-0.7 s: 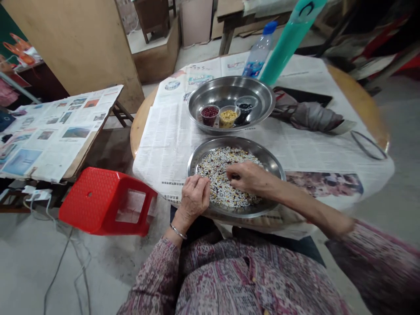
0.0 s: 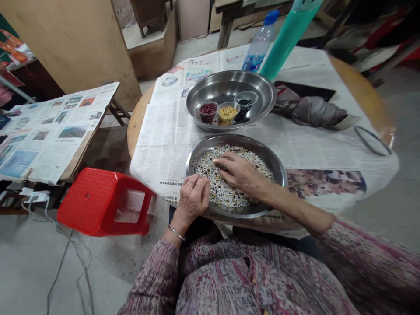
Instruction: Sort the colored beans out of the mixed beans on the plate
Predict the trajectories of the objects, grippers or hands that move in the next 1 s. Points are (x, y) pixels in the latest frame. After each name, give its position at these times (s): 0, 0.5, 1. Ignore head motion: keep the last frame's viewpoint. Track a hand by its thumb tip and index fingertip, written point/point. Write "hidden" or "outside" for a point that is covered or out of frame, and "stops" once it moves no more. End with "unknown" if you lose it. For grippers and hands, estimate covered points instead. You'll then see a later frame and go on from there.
right hand: (219, 168)/(211, 164) (223, 163)/(218, 163) (222, 184)/(213, 185)

